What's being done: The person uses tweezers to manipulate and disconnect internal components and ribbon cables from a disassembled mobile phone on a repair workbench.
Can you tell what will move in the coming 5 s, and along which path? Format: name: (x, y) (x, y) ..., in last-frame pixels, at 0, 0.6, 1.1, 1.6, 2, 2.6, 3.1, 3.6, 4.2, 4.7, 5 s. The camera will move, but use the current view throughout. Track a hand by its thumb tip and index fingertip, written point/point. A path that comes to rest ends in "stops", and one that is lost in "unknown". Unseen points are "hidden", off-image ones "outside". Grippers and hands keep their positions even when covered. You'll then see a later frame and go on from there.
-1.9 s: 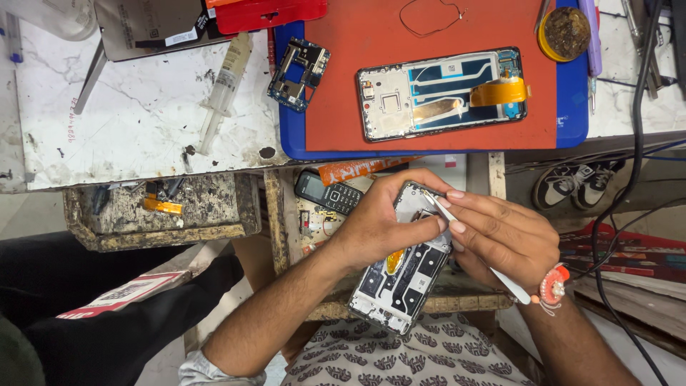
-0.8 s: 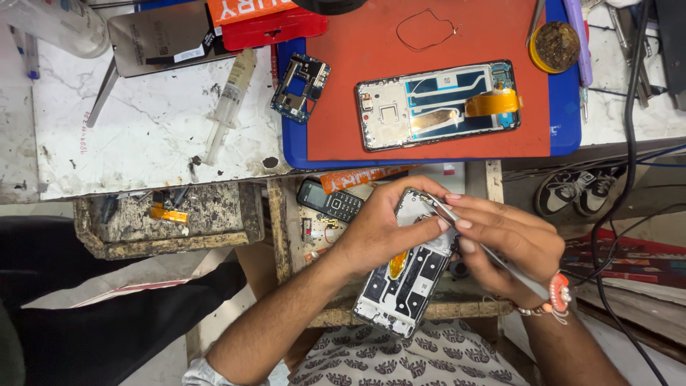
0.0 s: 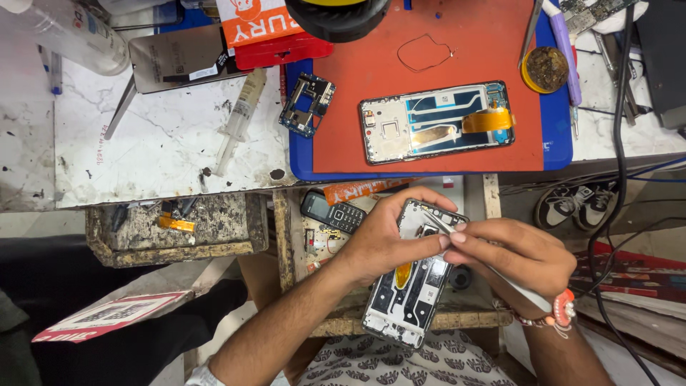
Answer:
phone midframe with black and white interior: (414, 273) (416, 273) (415, 273) (414, 276) (415, 276) (414, 291) (417, 277) (414, 273) (402, 269) (387, 267) (383, 265)
metal tweezers: (488, 263) (490, 258) (492, 247) (496, 251) (501, 254) (519, 224) (558, 224) (475, 243) (458, 177) (404, 148) (399, 146)
left hand: (447, 241)/(453, 213) (444, 245)/(453, 213) (445, 245)/(452, 214) (447, 248)/(453, 214) (450, 249)/(457, 211) (437, 219)/(464, 226) (446, 229)/(454, 231) (439, 226)/(445, 227) (437, 234)/(449, 230) (410, 230)/(405, 188) (398, 224)/(353, 148)
right hand: (443, 254)/(454, 233) (445, 245)/(457, 229) (453, 234)/(464, 221) (455, 244)/(465, 230) (461, 247)/(471, 234) (503, 226)/(494, 219) (549, 230)/(529, 211) (464, 236)/(459, 223) (430, 172)/(433, 161) (382, 148)/(377, 134) (377, 144)/(369, 131)

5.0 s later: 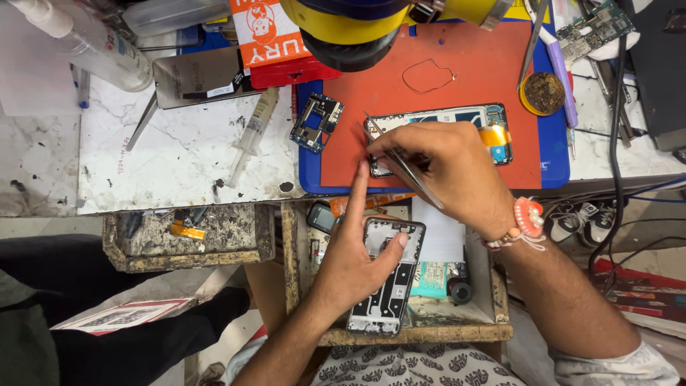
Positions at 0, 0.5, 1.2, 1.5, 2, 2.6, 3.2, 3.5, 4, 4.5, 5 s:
metal tweezers: (403, 163) (399, 158) (397, 159) (396, 159) (396, 159) (394, 165) (391, 162) stops
right hand: (381, 160)/(375, 148) (376, 160)/(371, 141) (376, 156)/(371, 141) (374, 155)/(370, 140) (378, 159)/(373, 138) (380, 161)/(370, 144) (394, 160)/(374, 139) stops

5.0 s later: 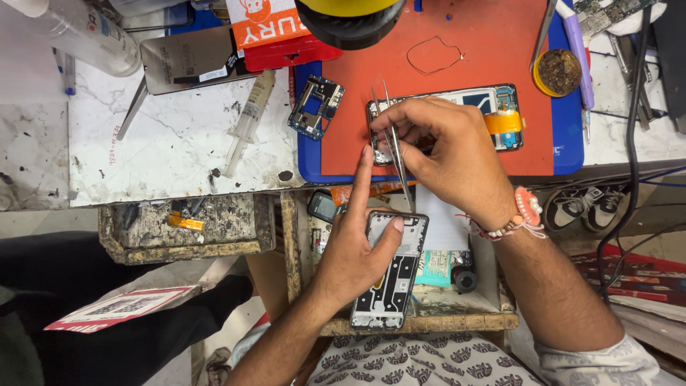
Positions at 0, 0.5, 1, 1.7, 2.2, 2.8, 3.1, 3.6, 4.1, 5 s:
metal tweezers: (394, 147) (395, 146) (393, 148) (392, 148) (391, 148) (390, 148) (389, 148) (388, 149) (387, 150) (439, 141)
right hand: (398, 143)/(379, 126) (396, 142)/(378, 124) (401, 144)/(376, 123) (395, 144)/(375, 123) (391, 145)/(375, 124) (389, 146)/(373, 124) (389, 145)/(373, 124) (386, 146)/(371, 126) (387, 145)/(374, 126) (414, 136)/(403, 126)

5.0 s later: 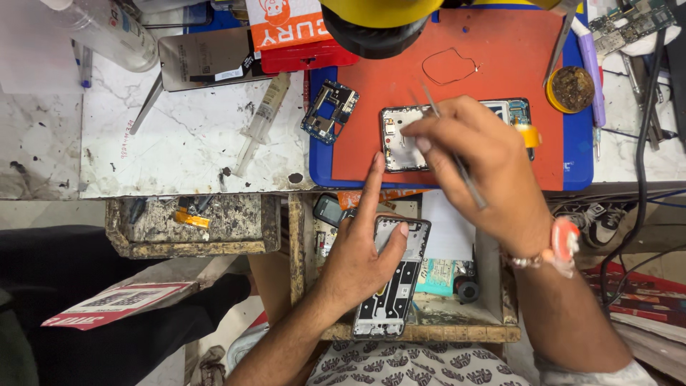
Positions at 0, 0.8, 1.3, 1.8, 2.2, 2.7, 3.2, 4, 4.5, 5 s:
metal tweezers: (452, 150) (432, 172) (430, 170) (432, 161) (428, 166) (431, 166) (434, 163) (468, 190) (455, 181) (453, 180)
right hand: (428, 145)/(417, 134) (423, 184)/(404, 152) (430, 183)/(399, 151) (428, 173)/(399, 147) (429, 177)/(400, 148) (437, 177)/(402, 151) (442, 177)/(398, 150) (421, 182)/(419, 156) (416, 170)/(427, 167) (412, 170)/(423, 167)

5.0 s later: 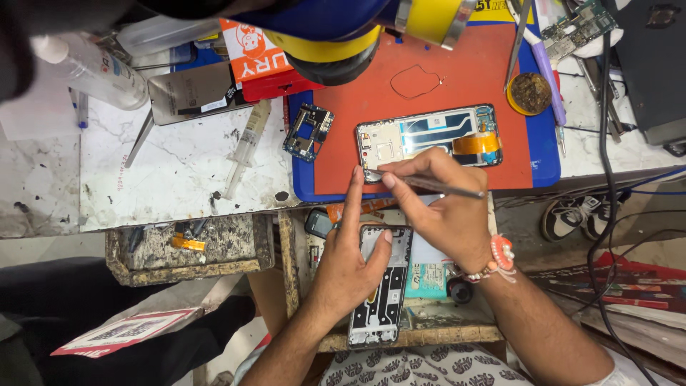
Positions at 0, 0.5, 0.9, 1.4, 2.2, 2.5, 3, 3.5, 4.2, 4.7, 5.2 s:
phone midframe with black and white interior: (381, 285) (380, 285) (380, 285) (380, 285) (380, 284) (381, 283) (380, 285) (381, 287) (381, 287) (401, 313) (433, 341)
metal tweezers: (427, 183) (424, 180) (424, 183) (425, 178) (429, 175) (425, 179) (427, 176) (425, 175) (430, 167) (510, 300) (512, 317)
left hand: (388, 236)/(354, 169) (387, 237)/(353, 169) (388, 235)/(352, 168) (388, 235)/(352, 168) (387, 236)/(351, 168) (388, 235)/(352, 167) (386, 235)/(350, 168) (387, 235)/(351, 167) (388, 235)/(352, 167) (397, 249)/(384, 187) (399, 297)/(423, 232)
right hand: (388, 178)/(397, 174) (387, 173)/(396, 168) (388, 174)/(397, 171) (388, 173)/(395, 168) (388, 170)/(401, 169) (386, 174)/(400, 172) (387, 171)/(401, 171) (386, 173)/(402, 173) (391, 166)/(406, 164) (472, 256)/(455, 236) (463, 282)/(458, 264)

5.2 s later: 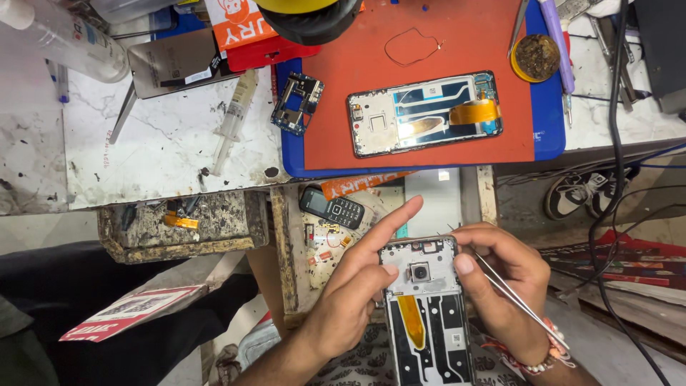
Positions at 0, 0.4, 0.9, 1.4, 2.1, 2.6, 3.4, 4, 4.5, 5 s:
phone midframe with black and white interior: (427, 316) (427, 311) (420, 307) (409, 292) (404, 282) (401, 293) (384, 290) stops
metal tweezers: (509, 292) (503, 281) (501, 280) (481, 279) (466, 285) (466, 271) (445, 282) (438, 282) (431, 286) (440, 280)
left hand: (391, 273)/(418, 206) (391, 269)/(416, 199) (395, 270)/(417, 194) (398, 247)/(397, 197) (390, 242)/(403, 208) (391, 238)/(405, 210) (392, 249)/(398, 216) (395, 250)/(399, 221) (392, 252)/(398, 226) (395, 251)/(399, 228)
right hand: (459, 257)/(454, 239) (456, 252)/(450, 233) (453, 248)/(451, 231) (438, 243)/(441, 226) (431, 262)/(434, 251) (419, 248)/(431, 241) (414, 254)/(410, 245) (409, 259)/(404, 248) stops

